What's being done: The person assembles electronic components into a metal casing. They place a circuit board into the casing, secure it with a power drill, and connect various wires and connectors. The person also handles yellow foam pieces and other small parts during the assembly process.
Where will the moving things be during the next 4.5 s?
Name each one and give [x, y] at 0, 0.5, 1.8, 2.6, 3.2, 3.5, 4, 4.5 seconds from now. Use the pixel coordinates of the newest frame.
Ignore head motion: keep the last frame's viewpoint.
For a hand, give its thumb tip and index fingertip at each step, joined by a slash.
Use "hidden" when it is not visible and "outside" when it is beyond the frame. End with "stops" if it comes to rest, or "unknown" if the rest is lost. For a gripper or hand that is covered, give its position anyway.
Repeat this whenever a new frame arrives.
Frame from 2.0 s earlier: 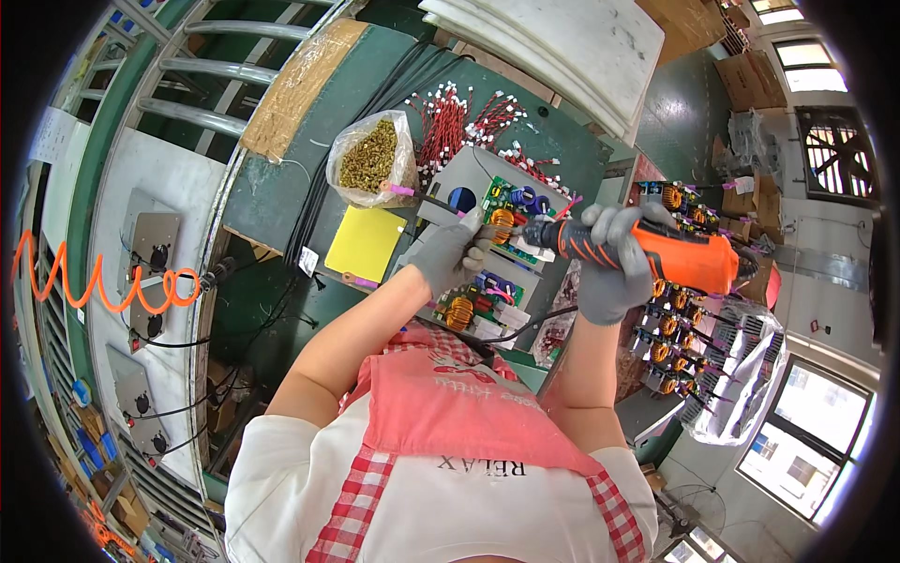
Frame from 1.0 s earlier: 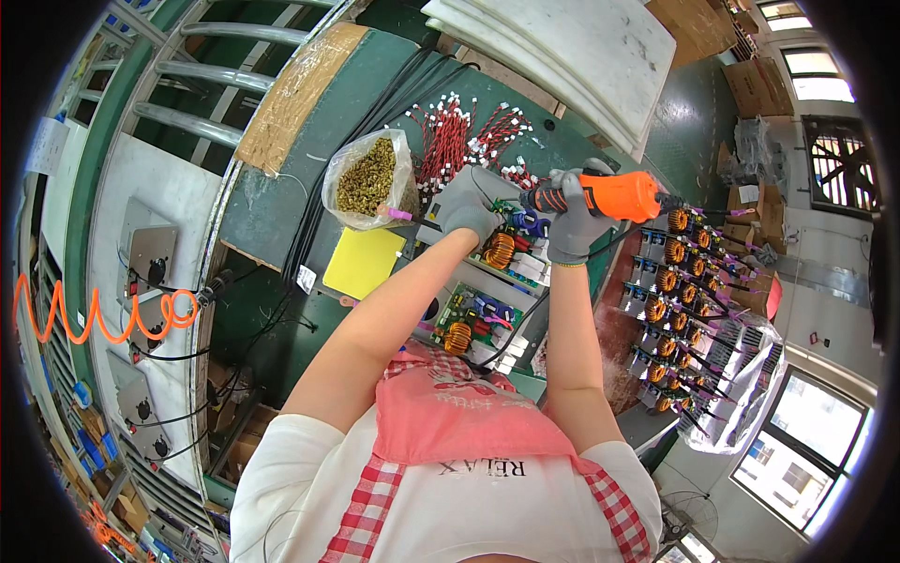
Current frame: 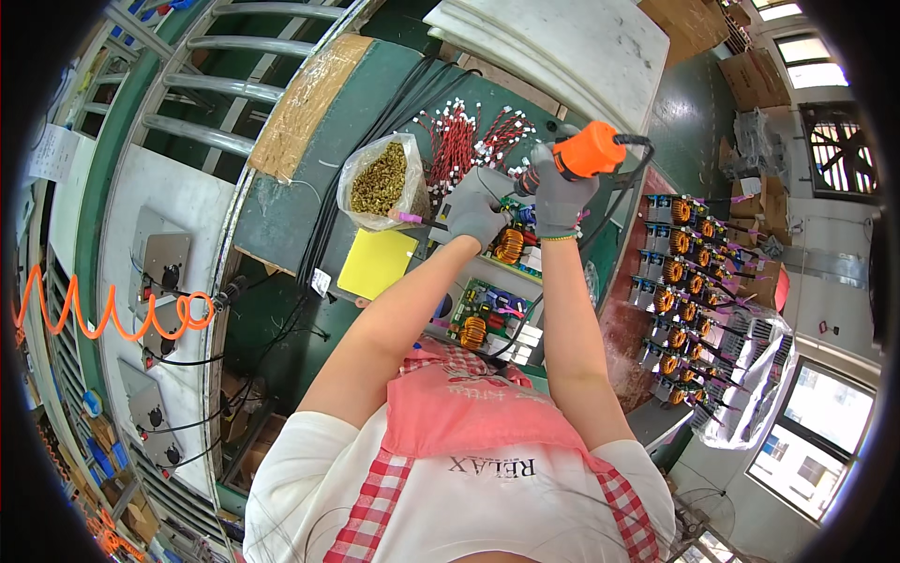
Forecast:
orange electric screwdriver: [574, 158] [589, 175] [596, 180] [579, 171] [632, 330] [627, 326] [624, 333] [624, 335]
left hand: [509, 217]/[493, 211] [512, 218]/[496, 209] [506, 216]/[494, 207] [504, 210]/[493, 203] [466, 251]/[461, 243] [471, 248]/[469, 240] [467, 244]/[461, 235] [464, 239]/[456, 231]
right hand: [543, 151]/[564, 133] [556, 160]/[581, 148] [560, 168]/[583, 153] [547, 170]/[565, 155] [621, 304]/[644, 303] [617, 303]/[635, 301] [627, 315]/[636, 316] [628, 318]/[635, 319]

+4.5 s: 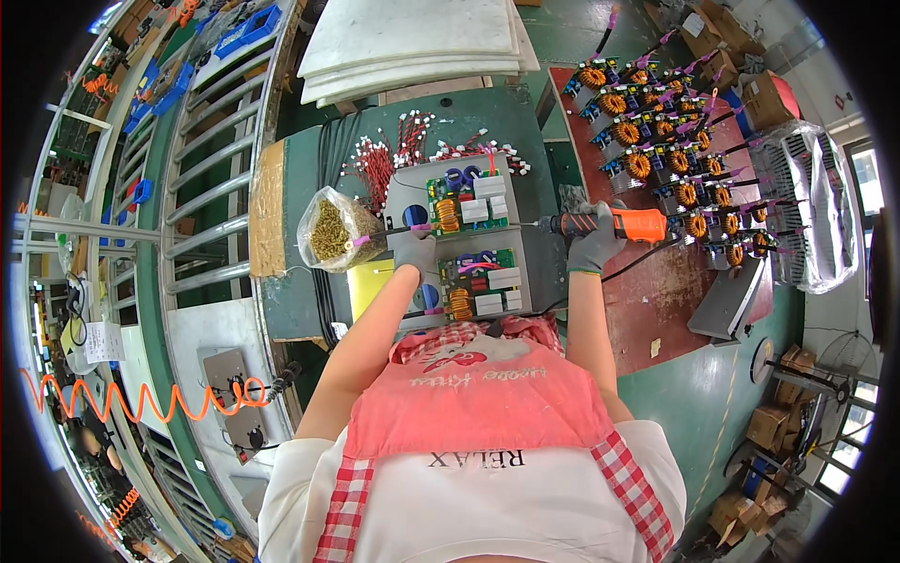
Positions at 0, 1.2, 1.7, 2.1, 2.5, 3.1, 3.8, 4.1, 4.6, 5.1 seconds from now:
orange electric screwdriver: [613, 224] [580, 186] [583, 180] [622, 241] [596, 301] [586, 329] [602, 276] [602, 230] [582, 203] [537, 172]
left hand: [429, 236]/[425, 235] [433, 240]/[429, 234] [433, 239]/[429, 236] [417, 245]/[430, 236] [437, 255]/[451, 257] [447, 262]/[466, 279] [454, 260]/[471, 272] [476, 263]/[490, 281] [450, 263]/[463, 260] [436, 262]/[449, 259]
right hand: [603, 205]/[615, 202] [550, 180]/[566, 167] [552, 176]/[571, 161] [595, 223]/[622, 198] [565, 294]/[601, 254] [551, 323]/[589, 285] [587, 258]/[604, 231] [568, 216]/[592, 193] [545, 191]/[566, 171] [506, 195]/[509, 172]

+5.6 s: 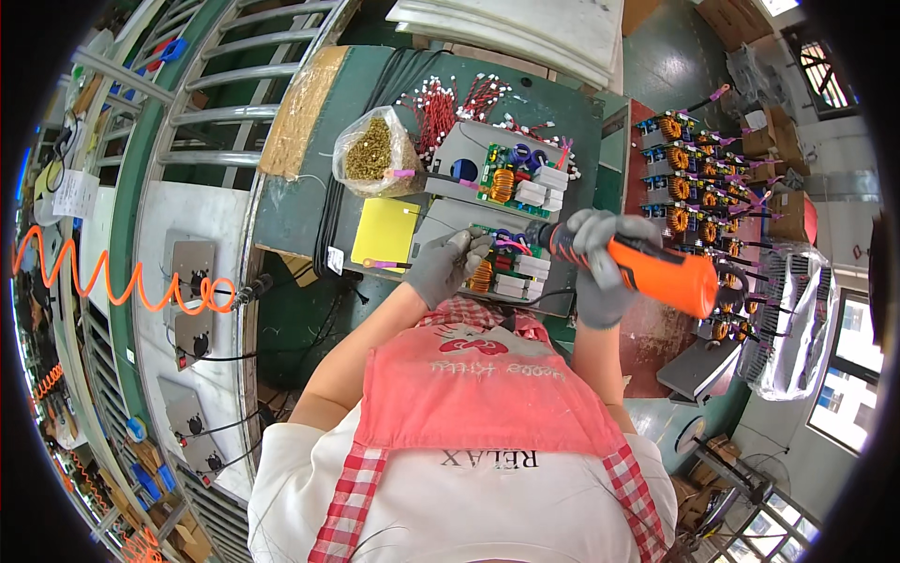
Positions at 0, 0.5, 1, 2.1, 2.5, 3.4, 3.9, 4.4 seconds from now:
orange electric screwdriver: [633, 263] [607, 300] [601, 270] [555, 166] [548, 176] [533, 141] [590, 356] [595, 406]
left hand: [463, 228]/[479, 231] [458, 228]/[470, 241] [452, 226]/[468, 246] [429, 235]/[442, 239] [429, 230]/[438, 234] [427, 240]/[437, 234] [465, 255]/[472, 267] [483, 295]/[488, 303]
right hand: [588, 245]/[624, 218] [553, 298]/[594, 257] [555, 269]/[588, 231] [522, 159]/[539, 136] [507, 172]/[523, 146] [498, 150]/[508, 132] [559, 341]/[603, 314] [572, 399]/[614, 377]

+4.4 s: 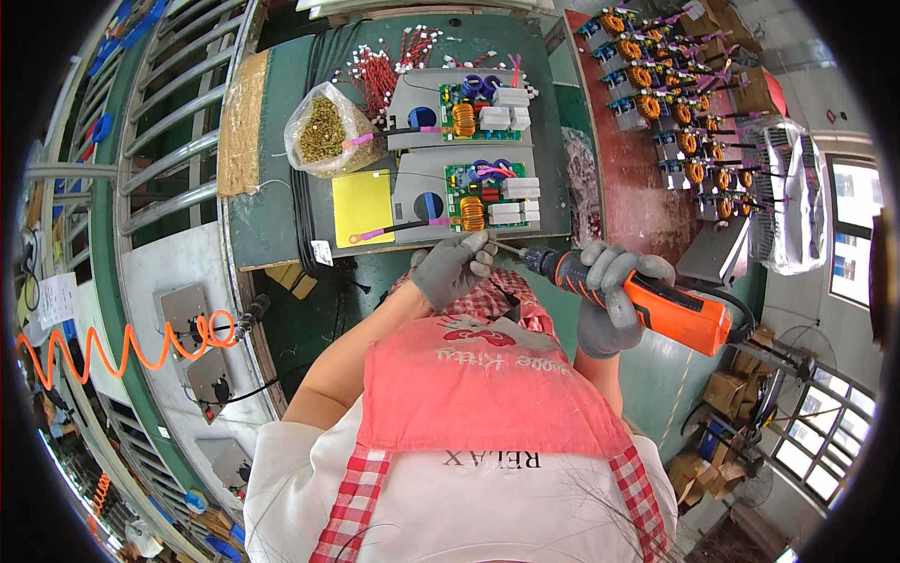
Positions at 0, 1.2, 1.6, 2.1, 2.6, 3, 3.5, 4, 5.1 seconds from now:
orange electric screwdriver: [640, 297] [594, 37] [587, 32] [562, 18] [710, 175] [655, 250] [556, 229] [551, 223] [551, 223]
bunch of red wires with white connectors: hidden hidden hidden hidden hidden hidden [376, 67] [364, 79] [389, 162]
red wire with white connectors: hidden hidden hidden hidden hidden hidden hidden [482, 50] [412, 17]
left hand: [480, 231]/[488, 239] [295, 150]/[301, 143] [301, 151]/[305, 150] [301, 152]/[301, 142] [315, 141]/[316, 125] [370, 76]/[366, 76] [384, 76]/[366, 71] [365, 88]/[356, 90] [385, 161]/[387, 157]
right hand: [612, 298]/[648, 259] [563, 33]/[577, 20] [552, 34]/[563, 23] [531, 30]/[538, 17] [687, 165]/[695, 157] [673, 247]/[663, 237] [566, 240]/[559, 235] [547, 58]/[540, 63] [422, 26]/[421, 22]

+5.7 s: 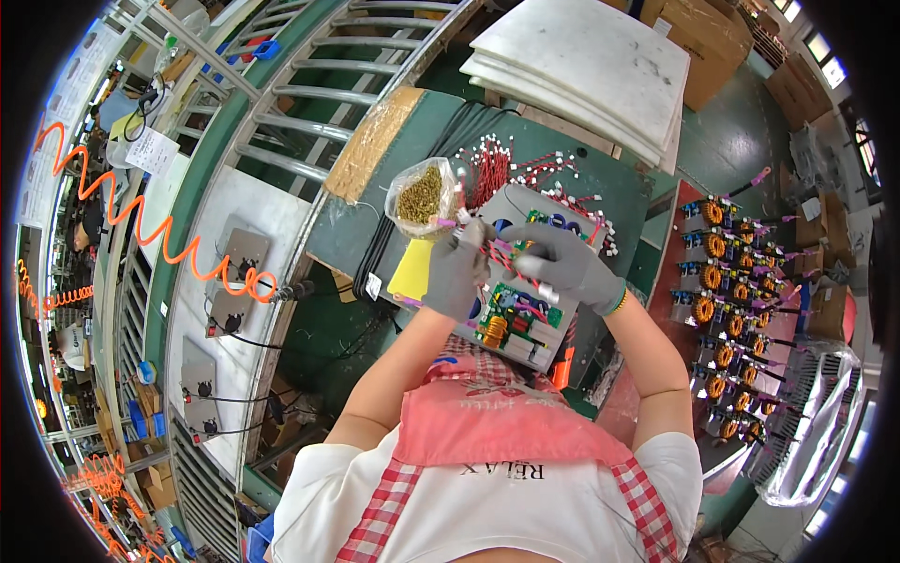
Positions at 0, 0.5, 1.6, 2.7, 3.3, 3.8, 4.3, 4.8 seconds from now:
bunch of red wires with white connectors: [465, 232] [457, 250] [420, 295] [468, 277] [489, 271] [467, 283] [453, 290] [450, 299]
red wire with white connectors: [517, 269] [498, 269] hidden hidden hidden hidden hidden hidden
left hand: [476, 223]/[490, 236] [461, 257]/[475, 266] [424, 307]/[440, 309] [468, 290]/[480, 289] [487, 282]/[492, 281] [471, 294]/[475, 295] [457, 300]/[464, 300] [454, 308]/[458, 311]
right hand: [522, 265]/[508, 252] [524, 263]/[512, 248] [535, 234]/[539, 225] [530, 239]/[533, 225] [485, 256]/[494, 250] [530, 245]/[533, 241] [527, 245]/[531, 241] [521, 247]/[527, 242]

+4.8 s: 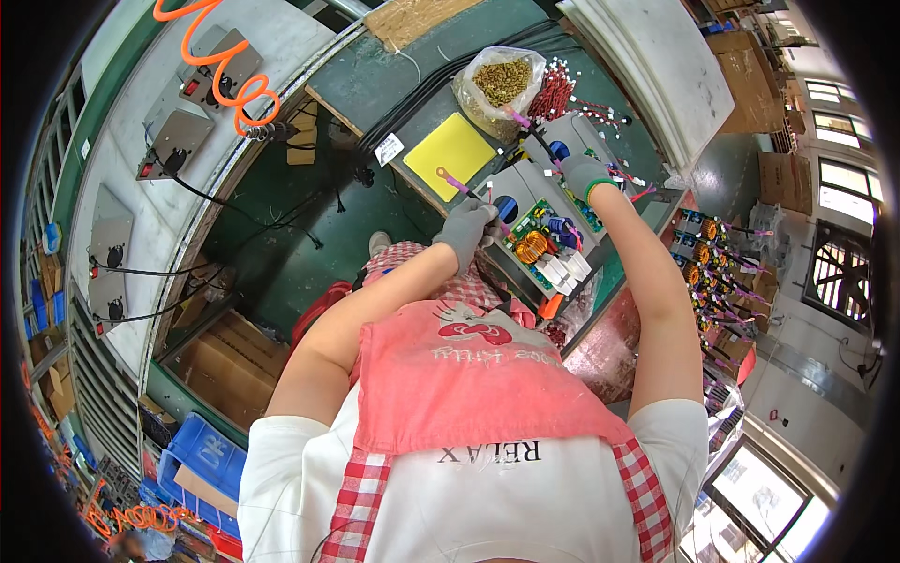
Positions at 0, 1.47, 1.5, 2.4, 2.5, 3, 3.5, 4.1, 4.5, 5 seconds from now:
bunch of red wires with white connectors: [489, 196] [480, 227] [479, 227] [481, 242] [485, 245] hidden hidden hidden hidden hidden
black cable with pink ends: [472, 196] [472, 196] [472, 196] [472, 196] [472, 196] [472, 196] [472, 196] [472, 196] [472, 196] [494, 203]
left hand: [491, 207]/[493, 211] [484, 237]/[495, 248] [482, 238]/[494, 249] [483, 256]/[494, 268] [484, 262]/[494, 271] [468, 263]/[474, 267] [455, 249]/[465, 254] [457, 210]/[460, 217] [472, 199]/[479, 203] [475, 198]/[480, 209]
right hand: [566, 174]/[568, 172] [534, 228]/[536, 227] [534, 228]/[536, 227] [481, 234]/[481, 229] [486, 237]/[482, 233] [531, 235]/[531, 231] [527, 238]/[527, 234] [525, 247]/[525, 238] [492, 216]/[501, 207] [496, 200]/[498, 206]

